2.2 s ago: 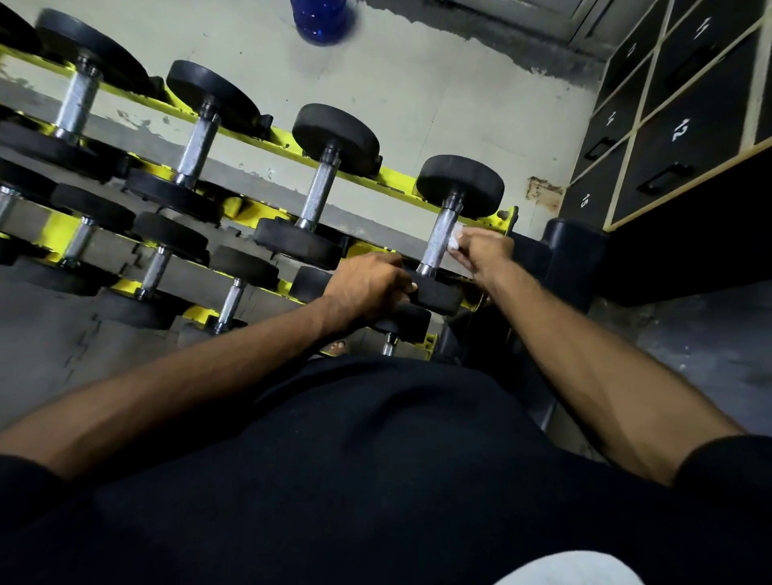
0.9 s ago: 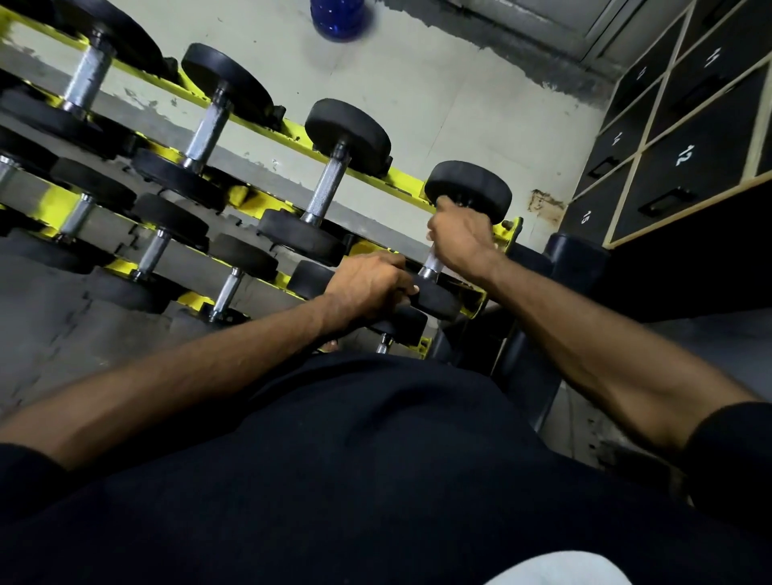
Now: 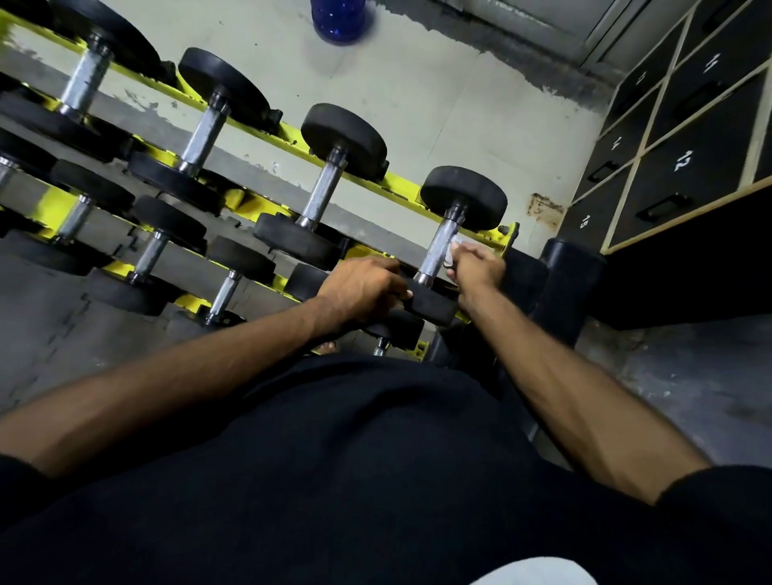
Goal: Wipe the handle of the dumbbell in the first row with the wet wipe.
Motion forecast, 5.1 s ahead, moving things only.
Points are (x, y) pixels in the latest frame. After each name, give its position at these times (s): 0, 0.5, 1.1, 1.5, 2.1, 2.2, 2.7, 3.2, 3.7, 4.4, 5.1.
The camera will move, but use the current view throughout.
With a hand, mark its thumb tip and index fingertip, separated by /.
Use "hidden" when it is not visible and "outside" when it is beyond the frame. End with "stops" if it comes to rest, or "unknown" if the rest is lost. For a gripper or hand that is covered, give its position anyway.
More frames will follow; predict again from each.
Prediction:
crumpled white wet wipe: (451, 252) (464, 241) (446, 210) (438, 230) (424, 261) (422, 267) (460, 244) (462, 235) (464, 231) (437, 284) (422, 278)
right hand: (451, 245)/(452, 245) (456, 232)/(456, 228) (454, 233)/(450, 212) (437, 244)/(428, 241) (429, 270)/(422, 269) (425, 270)/(425, 268) (458, 238)/(459, 225) (454, 245)/(457, 229) (452, 243)/(455, 228) (440, 293)/(430, 286) (413, 270)/(410, 267)

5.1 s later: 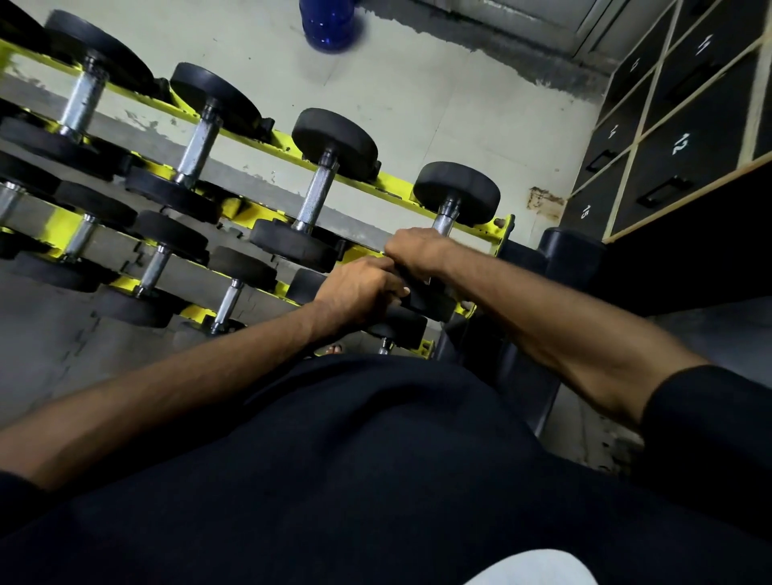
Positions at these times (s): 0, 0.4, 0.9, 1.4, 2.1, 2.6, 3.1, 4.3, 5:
crumpled white wet wipe: (418, 274) (408, 270) (438, 275) (435, 277) (439, 271) (450, 245) (447, 211) (459, 220) (453, 239)
left hand: (396, 295)/(405, 291) (399, 293)/(404, 291) (402, 295)/(403, 288) (408, 297)/(410, 286) (408, 291)/(415, 289) (408, 294)/(409, 286) (411, 287)/(415, 280) (404, 291)/(413, 285) (405, 293)/(410, 285)
right hand: (409, 267)/(406, 264) (424, 268)/(420, 269) (437, 282)/(429, 279) (450, 287)/(441, 285) (437, 283)/(421, 280) (444, 248)/(444, 233) (449, 217)/(451, 211) (454, 230)/(456, 220) (454, 229)/(455, 222)

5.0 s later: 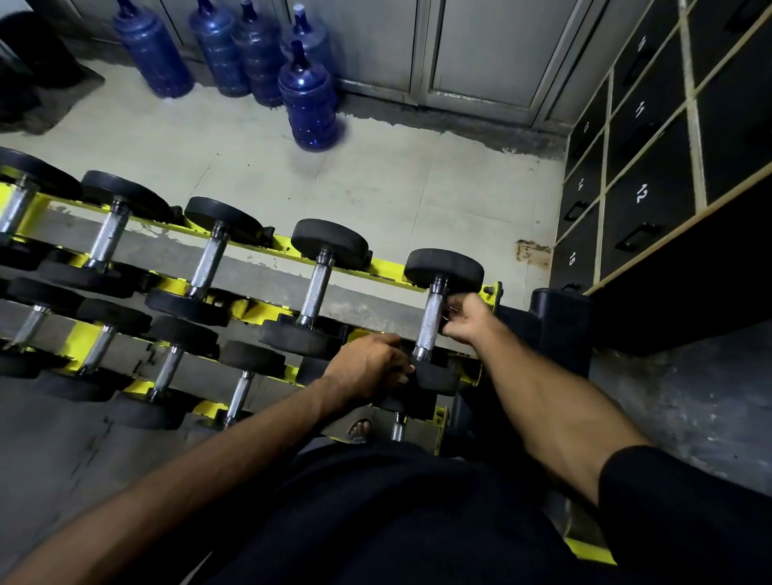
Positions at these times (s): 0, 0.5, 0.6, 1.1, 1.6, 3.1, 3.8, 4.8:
crumpled white wet wipe: (448, 314) (444, 336) (449, 315) (445, 315) (430, 351) hidden (438, 349) (416, 328)
left hand: (409, 375)/(412, 366) (407, 373)/(416, 367) (407, 375)/(414, 366) (408, 374)/(414, 365) (409, 372)/(413, 368) (389, 400)/(407, 374) (392, 388)/(411, 369) (400, 384)/(411, 371)
right hand: (447, 304)/(446, 298) (441, 335)/(443, 326) (445, 317)/(445, 305) (441, 315)/(444, 307) (427, 352)/(432, 343) (413, 347)/(407, 347) (446, 353)/(438, 349) (417, 333)/(416, 329)

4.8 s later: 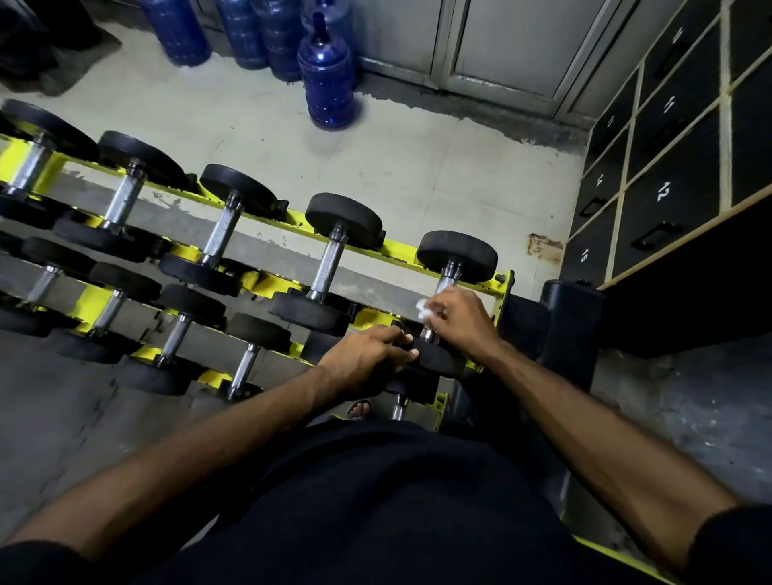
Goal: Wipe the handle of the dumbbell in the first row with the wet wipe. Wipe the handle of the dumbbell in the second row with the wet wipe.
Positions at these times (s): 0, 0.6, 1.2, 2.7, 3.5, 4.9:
crumpled white wet wipe: (426, 310) (452, 322) (352, 447) outside outside outside
left hand: (407, 363)/(418, 351) (407, 371)/(416, 354) (293, 481)/(294, 470) outside outside outside
right hand: (426, 315)/(425, 311) (449, 327)/(451, 313) (353, 450)/(346, 443) outside outside outside

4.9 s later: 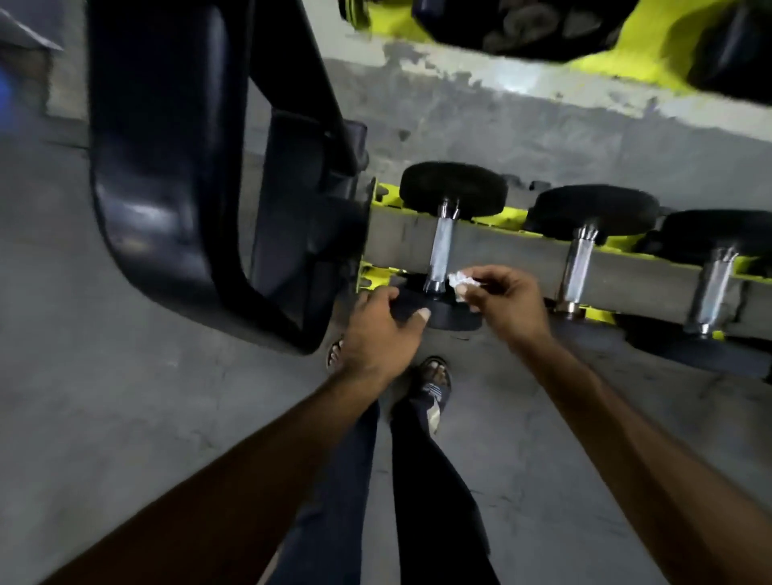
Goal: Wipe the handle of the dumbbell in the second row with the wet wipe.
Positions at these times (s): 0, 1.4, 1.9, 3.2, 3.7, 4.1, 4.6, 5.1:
crumpled white wet wipe: (462, 282) (452, 282) (451, 282) (430, 261) (435, 259) (439, 258) (443, 256) (432, 275)
left hand: (427, 310)/(399, 293) (452, 306)/(379, 284) (450, 308)/(379, 286) (450, 310)/(382, 286) stops
right hand: (459, 288)/(461, 277) (458, 290)/(454, 284) (454, 291)/(456, 283) (434, 265)/(429, 258) (442, 283)/(438, 286) unknown

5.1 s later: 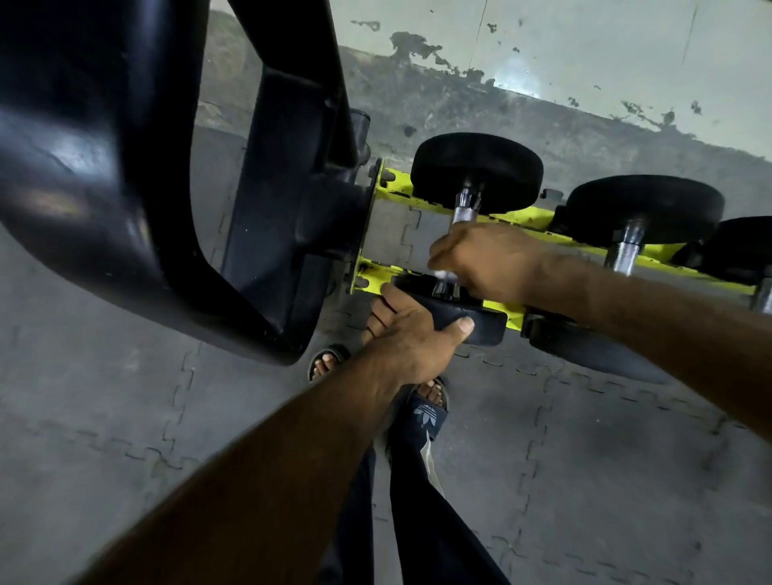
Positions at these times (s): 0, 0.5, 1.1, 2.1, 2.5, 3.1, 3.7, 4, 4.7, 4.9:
crumpled white wet wipe: (444, 275) (447, 268) (451, 260) (474, 252) (474, 249) (462, 260) (476, 233) (476, 233) (483, 237) (478, 226)
left hand: (468, 315)/(388, 287) (469, 317)/(385, 284) (457, 320)/(420, 279) (439, 330)/(447, 299) (432, 323)/(444, 297) (433, 326)/(444, 297) (432, 325)/(441, 299) (423, 318)/(435, 297) (414, 320)/(426, 297) (413, 316)/(425, 298)
right hand: (456, 278)/(444, 278) (446, 264)/(451, 266) (459, 274)/(457, 263) (469, 250)/(478, 245) (470, 250)/(478, 246) (461, 263)/(469, 259) (473, 238)/(477, 235) (471, 240)/(476, 235) (472, 245)/(478, 233) (476, 228)/(477, 219)

